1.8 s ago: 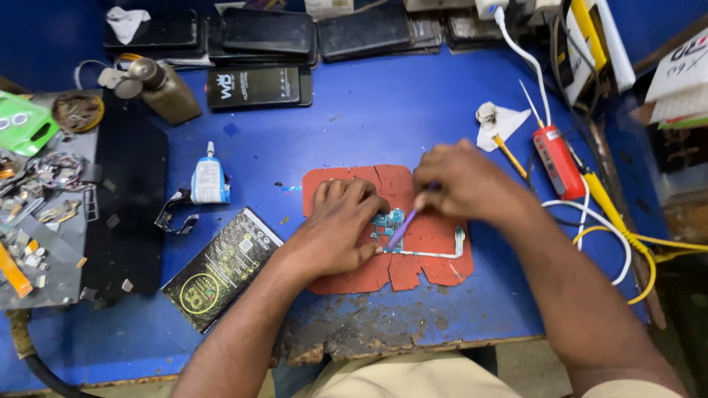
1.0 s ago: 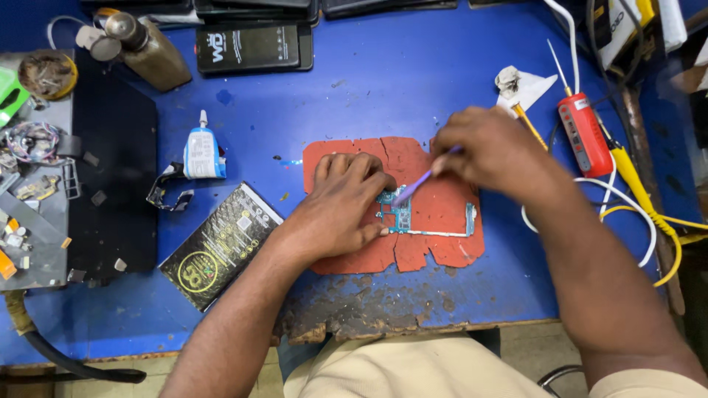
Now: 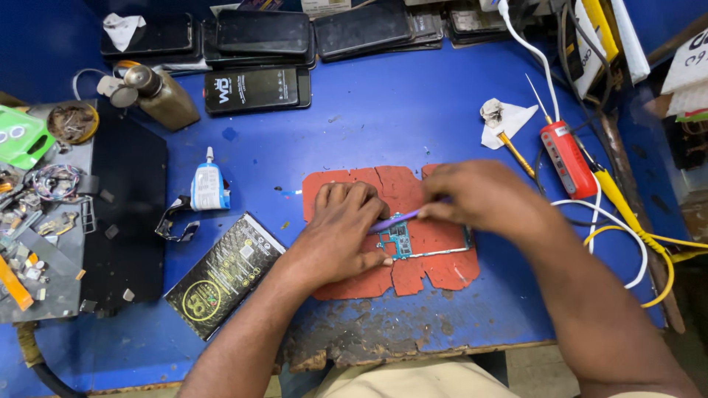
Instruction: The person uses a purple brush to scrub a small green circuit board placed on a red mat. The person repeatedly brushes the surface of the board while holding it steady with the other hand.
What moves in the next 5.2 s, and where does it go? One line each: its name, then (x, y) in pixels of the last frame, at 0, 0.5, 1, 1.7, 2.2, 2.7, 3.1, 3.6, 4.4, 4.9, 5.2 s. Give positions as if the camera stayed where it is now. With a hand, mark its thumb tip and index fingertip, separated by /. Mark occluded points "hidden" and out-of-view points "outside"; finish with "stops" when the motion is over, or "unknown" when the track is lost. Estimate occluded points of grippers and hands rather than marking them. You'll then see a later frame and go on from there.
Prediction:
purple brush: (412, 214) (424, 209) (419, 210) (419, 213) (420, 215) (422, 212) (414, 216) (428, 213) (425, 213) (421, 217) (411, 223)
right hand: (425, 212)/(430, 199) (438, 213)/(445, 202) (435, 212)/(448, 197) (435, 215)/(448, 201) (438, 216)/(448, 205) (435, 214)/(451, 201) (438, 211)/(449, 198) (441, 218)/(454, 206) (441, 216)/(456, 204) (440, 219)/(453, 208) (431, 219)/(442, 204)

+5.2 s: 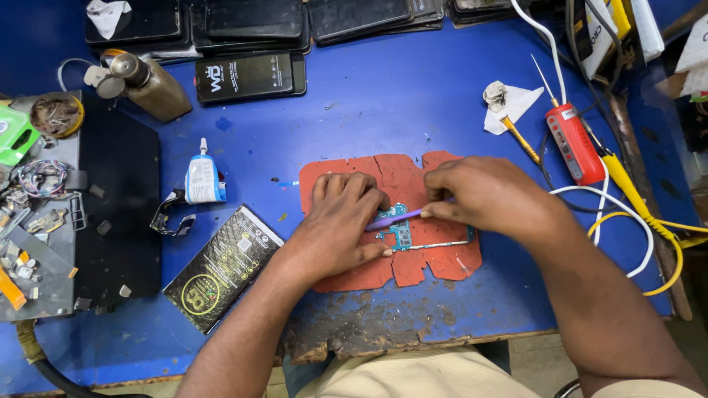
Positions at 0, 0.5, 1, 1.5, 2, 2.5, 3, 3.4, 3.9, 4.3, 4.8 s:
purple brush: (413, 213) (441, 205) (413, 213) (436, 208) (423, 210) (428, 209) (424, 207) (415, 212) (431, 206) (434, 204) (411, 210)
right hand: (433, 210)/(445, 195) (445, 210)/(460, 195) (433, 209)/(446, 197) (444, 213)/(458, 198) (441, 208)/(450, 195) (438, 213)/(451, 197) (439, 209)/(453, 195) (436, 206)/(450, 195) (440, 213)/(459, 197) (439, 210)/(460, 200) (432, 205)/(446, 192)

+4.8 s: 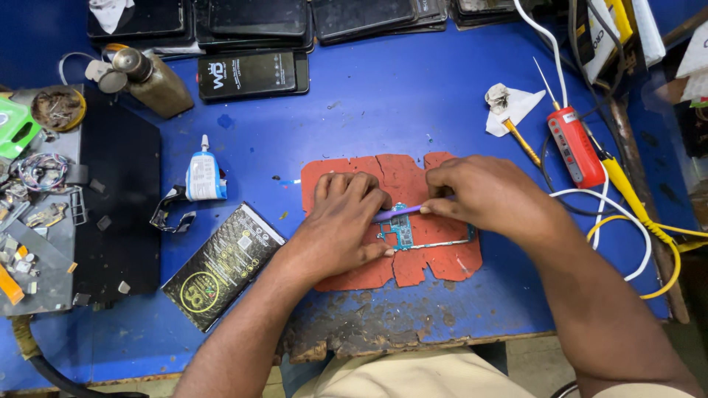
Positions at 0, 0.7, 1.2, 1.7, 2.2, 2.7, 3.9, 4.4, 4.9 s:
purple brush: (413, 209) (414, 209) (436, 202) (417, 210) (440, 201) (421, 207) (443, 206) (416, 230) (437, 195)
left hand: (387, 256)/(386, 204) (387, 257)/(385, 204) (388, 256)/(385, 204) (388, 256)/(386, 206) (388, 256)/(386, 203) (389, 255)/(387, 204) (389, 261)/(388, 207) (380, 257)/(396, 214) (379, 255)/(396, 213)
right hand: (433, 204)/(447, 191) (433, 207)/(447, 196) (441, 206)/(461, 198) (438, 206)/(453, 194) (448, 204)/(467, 196) (442, 204)/(457, 192) (451, 198)/(454, 188) (428, 222)/(437, 202) (435, 186)/(441, 175)

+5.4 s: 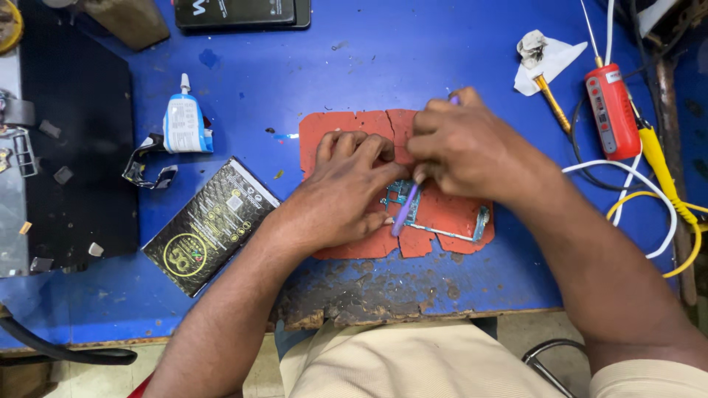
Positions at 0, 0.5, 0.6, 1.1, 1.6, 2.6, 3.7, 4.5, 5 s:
purple brush: (417, 185) (435, 146) (428, 158) (429, 161) (438, 146) (440, 148) (440, 147) (424, 176) (440, 152)
right hand: (422, 165)/(427, 155) (439, 140)/(441, 133) (442, 143)/(442, 138) (443, 154)/(440, 147) (440, 143)/(440, 134) (437, 144)/(438, 132) (442, 140)/(442, 129) (442, 154)/(443, 150) (441, 143)/(441, 138)

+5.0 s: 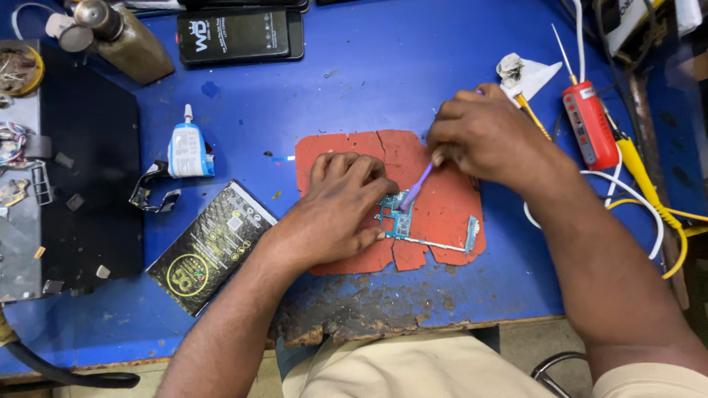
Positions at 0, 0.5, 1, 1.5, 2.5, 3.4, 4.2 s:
purple brush: (428, 169) (413, 202) (430, 164) (413, 182) (413, 178) (416, 174) (432, 180)
right hand: (429, 161)/(429, 156) (423, 183)/(424, 176) (429, 164)/(427, 152) (427, 165)/(430, 159) (426, 168)/(425, 162) (427, 160)/(425, 156) (440, 184)/(458, 163)

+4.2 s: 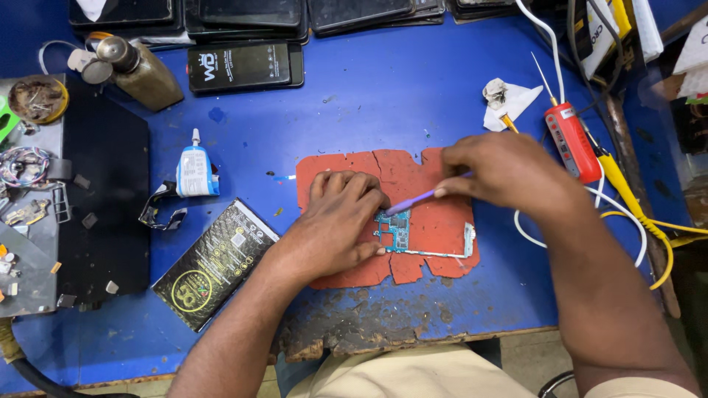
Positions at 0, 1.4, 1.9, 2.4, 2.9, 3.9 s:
purple brush: (428, 195) (428, 200) (405, 210) (429, 202) (413, 205) (431, 200)
right hand: (436, 198)/(452, 179) (433, 208)/(457, 193) (423, 207)/(447, 190) (429, 209)/(453, 195) (422, 207)/(450, 189) (441, 205)/(466, 193)

